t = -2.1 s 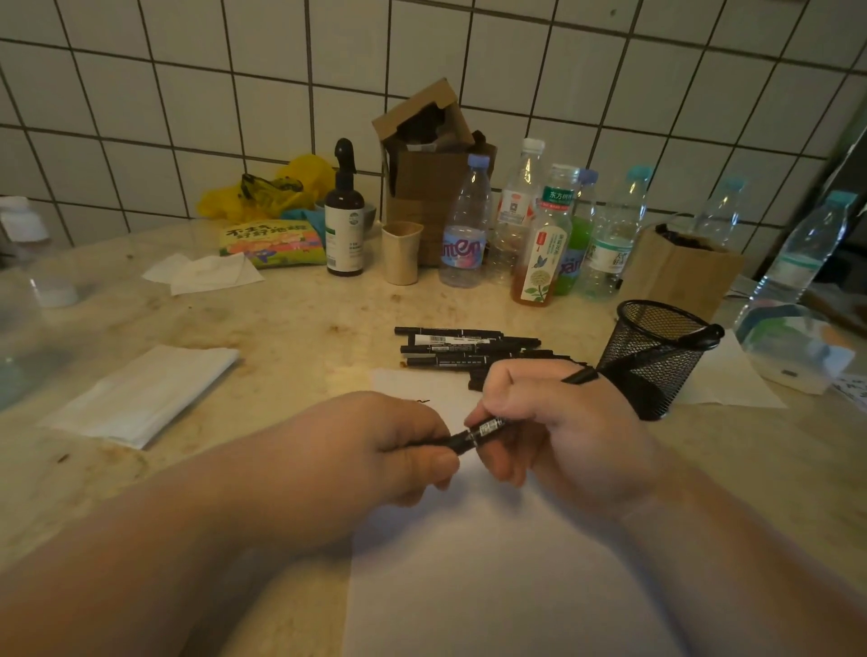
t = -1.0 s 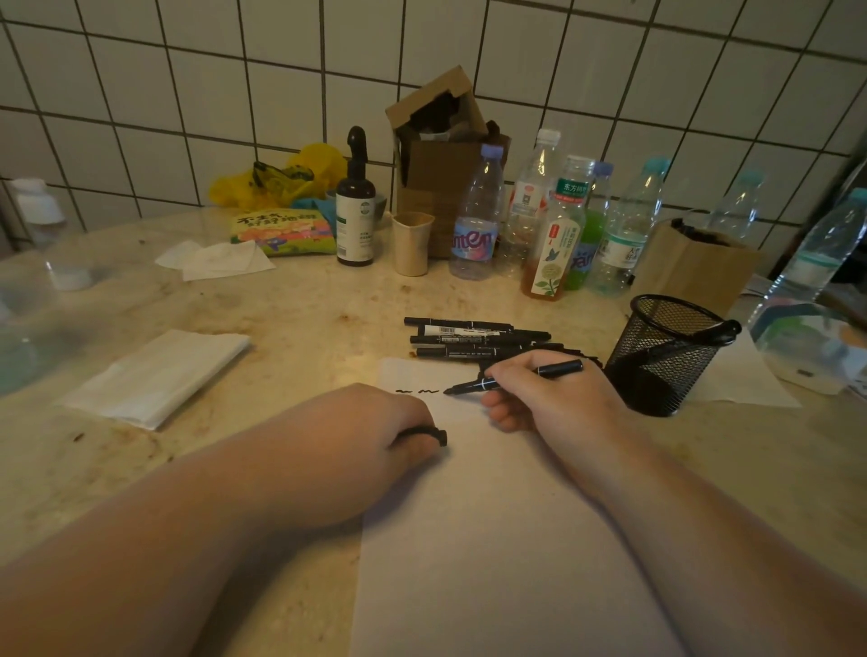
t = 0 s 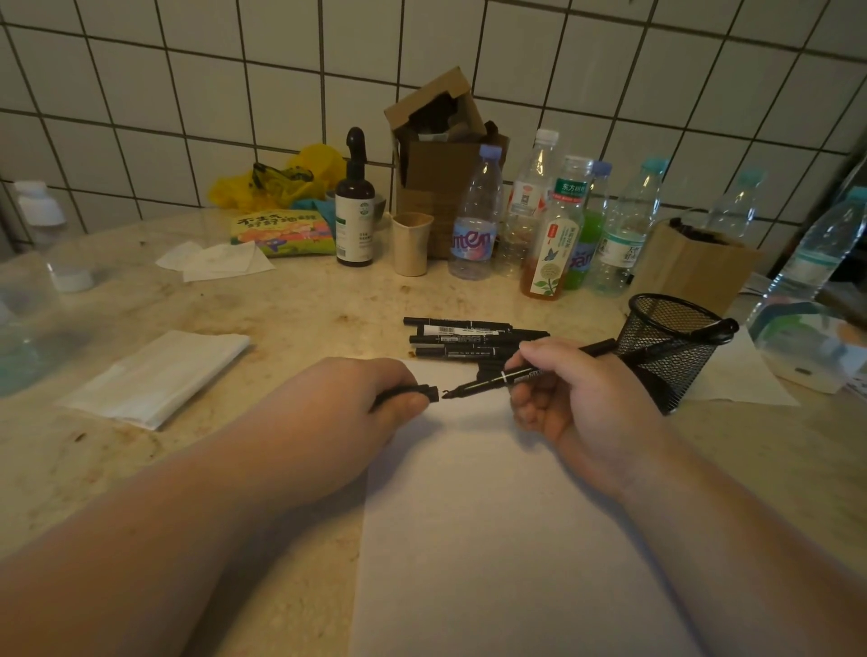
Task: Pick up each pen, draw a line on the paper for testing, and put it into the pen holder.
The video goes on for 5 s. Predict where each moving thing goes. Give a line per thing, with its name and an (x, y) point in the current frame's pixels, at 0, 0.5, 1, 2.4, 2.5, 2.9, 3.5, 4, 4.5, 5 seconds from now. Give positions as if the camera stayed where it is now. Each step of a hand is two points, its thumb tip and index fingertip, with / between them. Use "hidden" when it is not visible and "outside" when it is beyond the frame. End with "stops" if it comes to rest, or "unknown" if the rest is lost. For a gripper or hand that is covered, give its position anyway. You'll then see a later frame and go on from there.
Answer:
black marker pen: (528, 371) (497, 375) (533, 343) (656, 313) stops
black marker pen: hidden hidden hidden (532, 380) (532, 372) (505, 385) (537, 410) (547, 374) (540, 376) (549, 375)
left hand: (426, 390)/(420, 406) (438, 384)/(433, 411) (452, 399)/(456, 380) (435, 426)/(436, 435) (439, 424)/(439, 433) (459, 405)/(464, 402) (453, 447)/(440, 488) (434, 413)/(429, 422) (446, 428)/(438, 425) (443, 422)/(422, 434)
right hand: (518, 346)/(503, 367) (493, 376)/(477, 372) (538, 318)/(520, 329) (536, 382)/(530, 376) (522, 363)/(514, 370) (492, 360)/(485, 379) (532, 402)/(546, 411) (523, 359)/(512, 371) (515, 364)/(506, 375) (526, 364)/(519, 377)

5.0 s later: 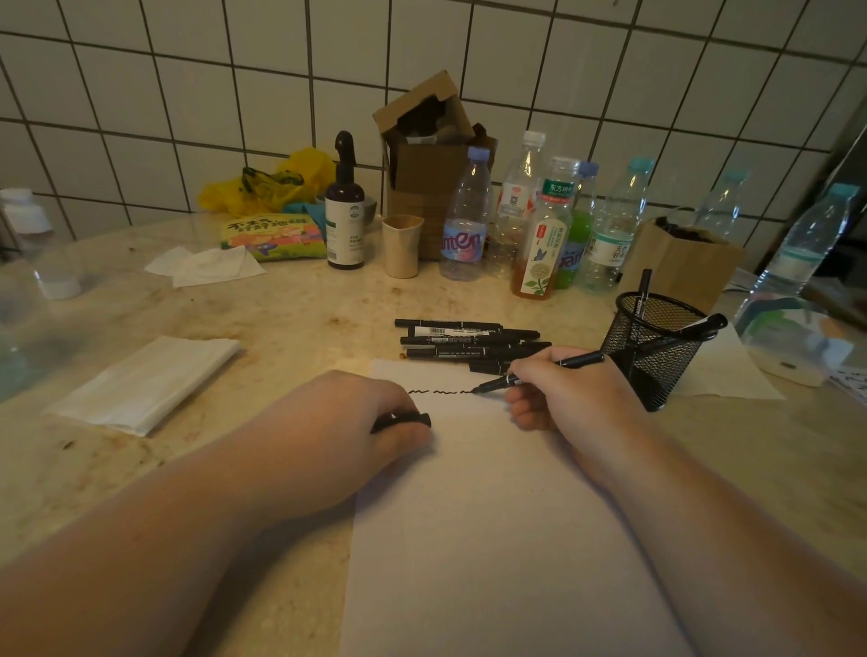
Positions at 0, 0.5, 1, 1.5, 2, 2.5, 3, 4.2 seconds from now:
black marker pen: (538, 374) (526, 358) (482, 387) (496, 376) (487, 352) (687, 290) hidden hidden
black marker pen: hidden hidden hidden hidden hidden (547, 372) (554, 371) (499, 386)
left hand: (432, 422)/(413, 434) (409, 382)/(409, 396) (424, 398)/(421, 410) (425, 388)/(430, 418) (428, 386)/(419, 410) (430, 399)/(425, 410) (431, 405)/(426, 417) (442, 398)/(444, 420)
right hand: (515, 363)/(508, 376) (513, 340)/(500, 351) (484, 382)/(474, 382) (482, 370)/(477, 380) (543, 316)/(516, 327) (698, 245)/(673, 261) (540, 377)/(528, 361) (506, 341)/(458, 378)

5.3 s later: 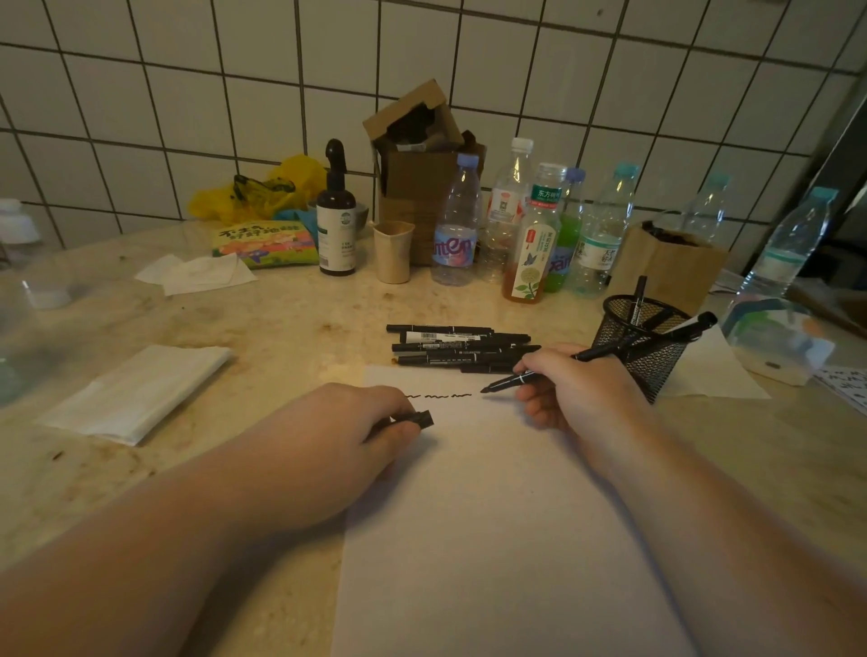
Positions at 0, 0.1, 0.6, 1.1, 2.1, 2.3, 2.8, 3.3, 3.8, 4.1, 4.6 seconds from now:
black marker pen: (553, 367) (547, 369) (550, 369) (549, 360) (483, 408) (490, 404) (492, 388) (660, 289) hidden hidden hidden
black marker pen: hidden hidden hidden hidden hidden hidden hidden (517, 369) (517, 369) (517, 369) (529, 390)
left hand: (419, 419)/(409, 443) (418, 417)/(409, 439) (417, 416)/(409, 435) (415, 411)/(405, 433) (412, 405)/(407, 446) (421, 402)/(418, 451) (425, 392)/(433, 432) (429, 382)/(436, 392) (428, 388)/(435, 397) stops
right hand: (525, 362)/(514, 369) (521, 362)/(512, 370) (521, 362)/(515, 370) (516, 350)/(518, 360) (488, 382)/(460, 403) (494, 379)/(474, 402) (502, 366)/(468, 382) (661, 272)/(645, 257) (586, 302)/(613, 251) (523, 381)/(513, 338) (524, 385)/(521, 365)

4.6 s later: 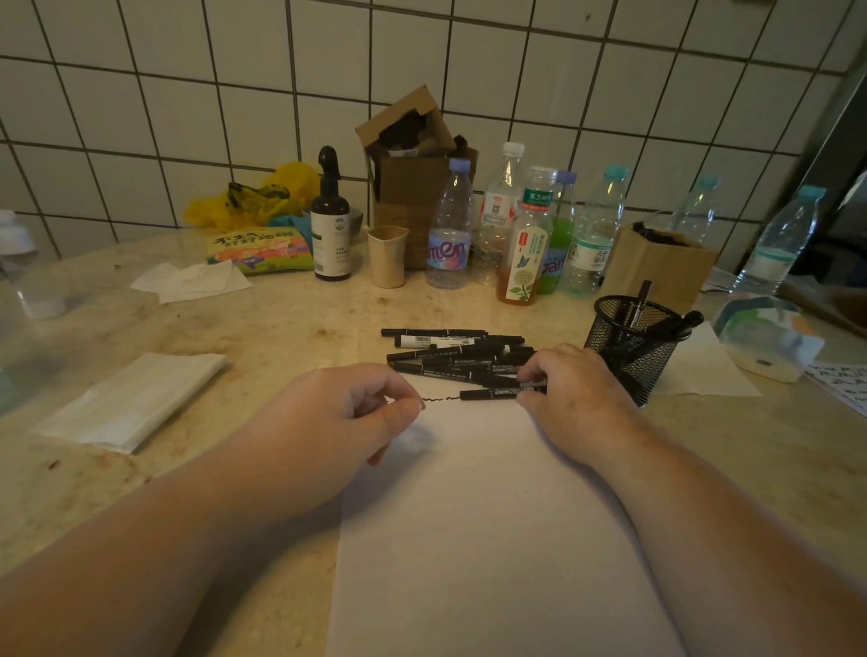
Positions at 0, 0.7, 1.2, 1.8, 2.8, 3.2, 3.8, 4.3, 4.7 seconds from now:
black marker pen: (520, 392) (496, 367) (493, 419) (559, 357) (561, 365) (536, 353) (466, 397) (475, 373) (664, 266)
left hand: (419, 395)/(426, 406) (430, 408)/(435, 403) (439, 467)/(412, 504) (410, 408)/(409, 432) (422, 436)/(404, 457) (418, 418)/(406, 440) (415, 421)/(409, 442) (420, 402)/(420, 429) (421, 408)/(416, 419)
right hand: (517, 386)/(515, 367) (476, 371)/(479, 361) (489, 405)/(487, 421) (530, 338)/(523, 363) (538, 359)/(531, 372) (504, 341)/(503, 353) (466, 395)/(459, 392) (471, 371)/(460, 374) (650, 247)/(634, 243)

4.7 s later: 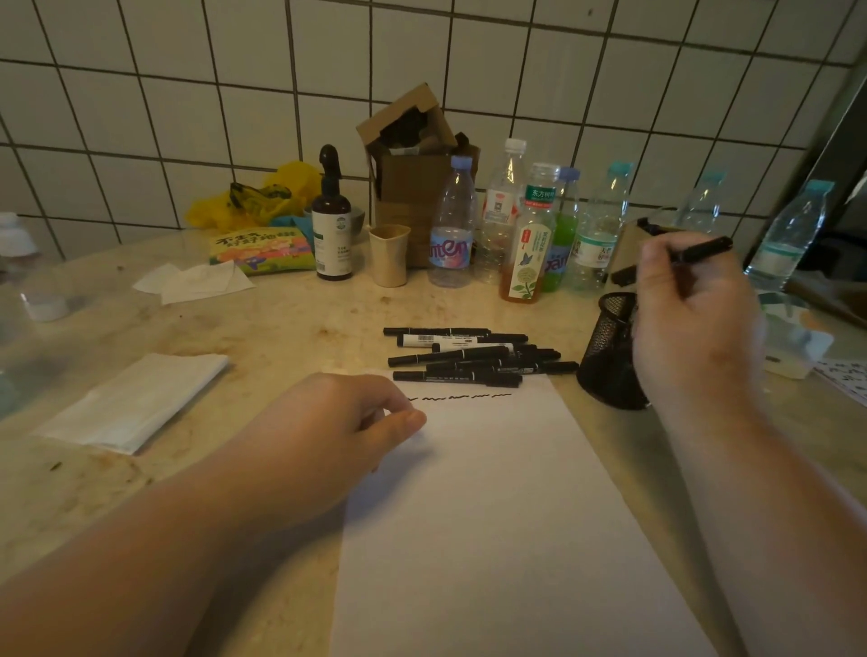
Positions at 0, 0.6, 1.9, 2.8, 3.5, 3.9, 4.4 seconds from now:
black marker pen: (457, 378) (457, 378) (496, 386) (507, 411) (577, 346) (575, 349) (573, 353)
left hand: (423, 407)/(419, 418) (415, 401)/(410, 418) (434, 407)/(421, 417) (443, 475)/(416, 513) (414, 428)/(411, 450) stops
right hand: (656, 242)/(639, 238) (606, 288)/(628, 246) (474, 361)/(457, 403) (467, 416)/(464, 432) (546, 339)/(544, 366) (542, 344)/(537, 373) (543, 352)/(540, 374)

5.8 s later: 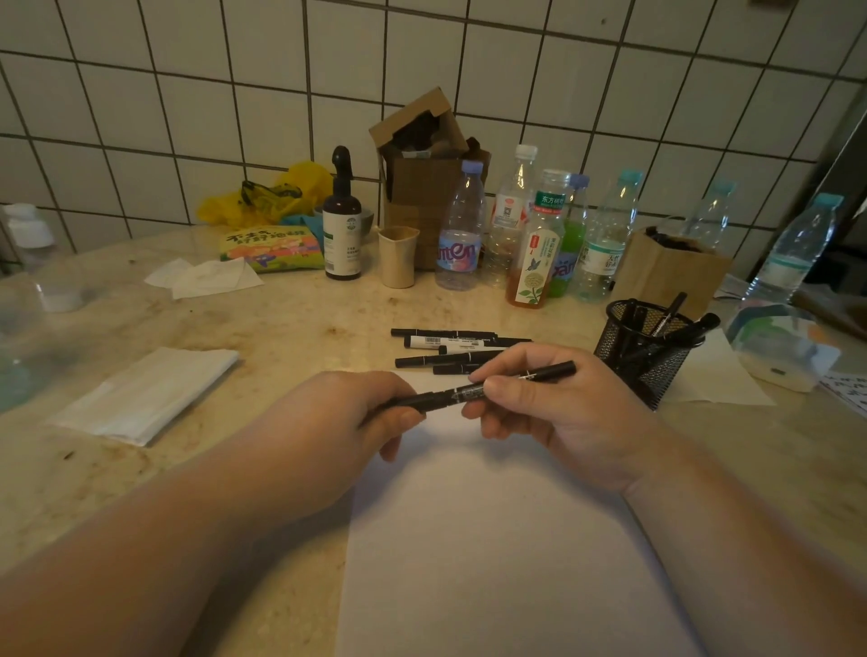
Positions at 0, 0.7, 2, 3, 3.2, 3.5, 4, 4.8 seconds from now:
black marker pen: (481, 389) (497, 376) hidden hidden hidden hidden hidden hidden
black marker pen: hidden hidden (530, 382) (498, 390) (496, 408) (551, 409) (461, 395) (458, 398)
left hand: (420, 402)/(422, 419) (421, 402)/(439, 427) (421, 401)/(424, 413) (444, 424)/(441, 442) (449, 446)/(437, 470) (434, 508)/(400, 554) (469, 498)/(421, 513) (470, 496)/(410, 517)
right hand: (491, 387)/(471, 379) (497, 361)/(471, 374) (539, 385)/(526, 350) (485, 374)/(459, 394) (469, 363)/(456, 409) (530, 386)/(514, 406) (450, 386)/(435, 389) (444, 390)/(432, 397)

